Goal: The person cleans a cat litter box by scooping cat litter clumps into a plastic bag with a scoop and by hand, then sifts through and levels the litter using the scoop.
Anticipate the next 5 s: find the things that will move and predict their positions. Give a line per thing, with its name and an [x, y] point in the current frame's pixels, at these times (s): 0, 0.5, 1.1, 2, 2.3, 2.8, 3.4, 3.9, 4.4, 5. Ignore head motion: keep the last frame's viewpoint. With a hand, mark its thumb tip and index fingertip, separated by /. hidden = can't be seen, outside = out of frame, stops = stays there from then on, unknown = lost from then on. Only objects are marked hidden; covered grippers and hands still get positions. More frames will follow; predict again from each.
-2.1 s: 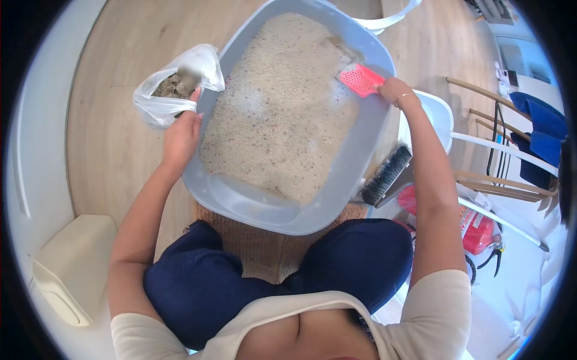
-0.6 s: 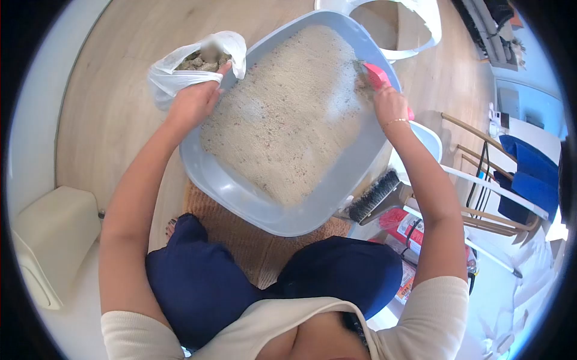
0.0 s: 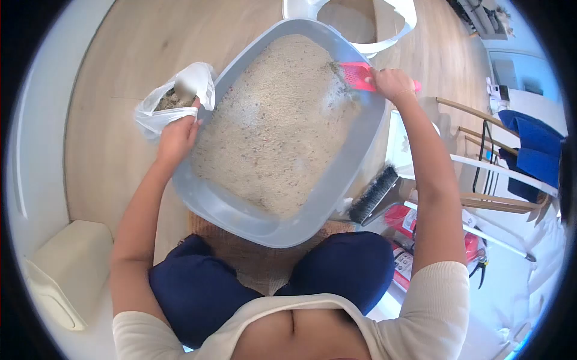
pink litter scoop: [361, 76] [365, 94] [345, 62] [351, 76] [347, 88] [352, 66] [326, 33] [320, 29] [314, 47] [340, 101]
white plastic bag of litter clumps: [176, 99] [174, 102] [175, 102] [173, 100] [171, 104] [171, 105] [176, 97] [173, 97] [169, 102] [162, 109]
gray litter tray: [279, 132] [279, 132] [273, 134] [276, 133] [278, 135] [275, 134] [281, 119] stops
left hand: [197, 123]/[198, 105] [198, 123]/[196, 106] [201, 122]/[192, 126] [201, 121]/[192, 123] [200, 122]/[197, 114] [201, 122]/[199, 100] [205, 119]/[195, 128] [203, 115]/[193, 126] [200, 116]/[197, 97] [184, 112]/[171, 94]
right hand: [375, 78]/[377, 76] [377, 102]/[379, 99] [353, 73]/[354, 59] [363, 77]/[368, 77] [354, 94]/[362, 96] [359, 80]/[365, 80] [340, 37]/[344, 42] [331, 28]/[335, 31] [325, 58]/[331, 60] [351, 112]/[358, 120]

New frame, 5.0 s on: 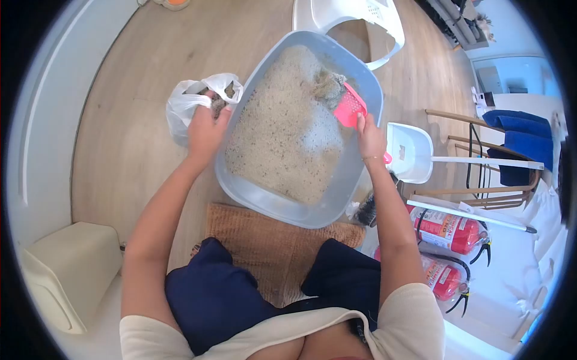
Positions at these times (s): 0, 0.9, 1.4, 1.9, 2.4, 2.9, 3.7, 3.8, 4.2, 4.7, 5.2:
pink litter scoop: [351, 108] [320, 118] [221, 108] [197, 95] [218, 86] [228, 92] [239, 94] [232, 97] [204, 101] [214, 127] [206, 124]
white plastic bag of litter clumps: [202, 103] [208, 112] [206, 113] [191, 122] [198, 113] [207, 110] [205, 109] [206, 105] [196, 123] [195, 101] [202, 101]
left hand: [224, 108]/[211, 92] [192, 137]/[181, 112] [187, 134]/[169, 111] [180, 114]/[173, 110] [190, 131]/[194, 125] [179, 121]/[183, 112] [183, 123]/[176, 107] [185, 122]/[172, 102] [191, 114]/[182, 96] [208, 114]/[211, 110] [201, 130]/[177, 109]
right hand: [361, 117]/[365, 124] [336, 122]/[328, 128] [234, 113]/[243, 103] [218, 97]/[223, 95] [250, 99]/[249, 93] [269, 106]/[260, 94] [277, 111]/[275, 106] [273, 109]/[273, 106] [217, 100]/[225, 100] [220, 118]/[234, 126] [211, 117]/[229, 124]

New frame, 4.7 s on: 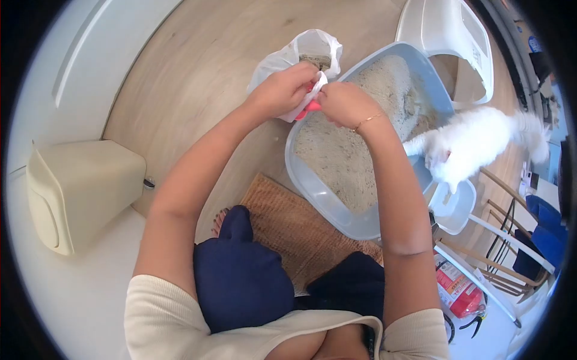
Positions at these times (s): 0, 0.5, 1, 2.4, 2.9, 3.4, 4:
pink litter scoop: [308, 103] [303, 97] [296, 103] [319, 100] [308, 96] [307, 94] [322, 102]
white plastic bag of litter clumps: [298, 68] [299, 71] [298, 72] [299, 77] [291, 74] [294, 82] [293, 81]
left hand: [307, 87]/[311, 85] [286, 99]/[268, 68] [283, 97]/[267, 70] [284, 83]/[280, 72] [266, 52]/[268, 48] [293, 72]/[296, 67] [282, 70]/[286, 65]
right hand: [320, 98]/[329, 111] [312, 93]/[326, 108] [306, 102]/[320, 113] [338, 106]/[350, 112] [333, 96]/[343, 101] [336, 90]/[341, 94] [347, 107]/[359, 116]

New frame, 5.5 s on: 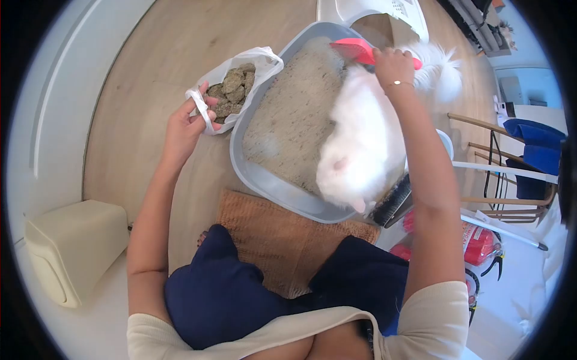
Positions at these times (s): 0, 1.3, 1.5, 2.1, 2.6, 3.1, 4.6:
pink litter scoop: [357, 51] [331, 75] [326, 67] [333, 67] [321, 55] [304, 89] [333, 86]
left hand: [209, 114]/[211, 90] [212, 103]/[202, 77] [217, 105]/[211, 78] [222, 109]/[210, 82] [221, 108]/[216, 86] [218, 108]/[210, 80] [219, 111]/[215, 89]
right hand: [381, 57]/[381, 55] [344, 107]/[345, 99] [340, 89]/[340, 89] [356, 85]/[358, 84] [346, 60]/[341, 60] [330, 101]/[328, 101] [364, 83]/[363, 82]

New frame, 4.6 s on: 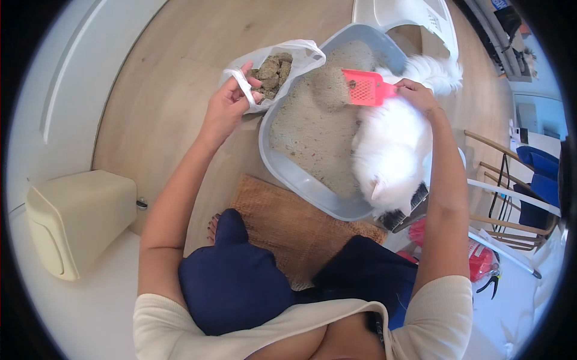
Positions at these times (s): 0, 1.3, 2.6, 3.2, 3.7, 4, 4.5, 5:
pink litter scoop: [365, 88] [319, 136] [318, 132] [334, 116] [336, 114] [337, 117] stops
right hand: [396, 90]/[394, 89] [339, 123]/[342, 113] [338, 120]/[344, 112] [362, 105]/[365, 103] [366, 106]/[370, 102] [370, 104]/[373, 101] [374, 104]/[377, 99] [373, 109]/[376, 104]

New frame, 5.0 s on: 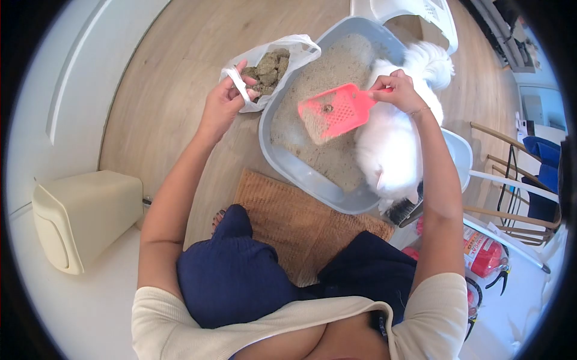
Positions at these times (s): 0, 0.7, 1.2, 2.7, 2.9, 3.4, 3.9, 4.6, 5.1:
pink litter scoop: [338, 112] [345, 112] [348, 111] [330, 60] [404, 81] [375, 101] [372, 103] [401, 129] [401, 129]
white plastic bag of litter clumps: [270, 71] [309, 55] [337, 78] [298, 40] [314, 50] [364, 78] [559, 210] stops
left hand: [254, 93]/[246, 64] [261, 98]/[253, 70] [273, 86]/[269, 64] [248, 91]/[233, 56] [242, 90]/[243, 57] [251, 83]/[267, 84] [363, 62]/[351, 58] [370, 36]/[381, 61] [360, 55]/[362, 64]
right hand: [371, 99]/[374, 94] [383, 102]/[387, 98] [386, 103]/[390, 101] [363, 48]/[378, 52] [439, 87]/[441, 94] [388, 107]/[384, 100] [378, 119]/[375, 112] [432, 76]/[414, 46] [430, 57]/[399, 35]

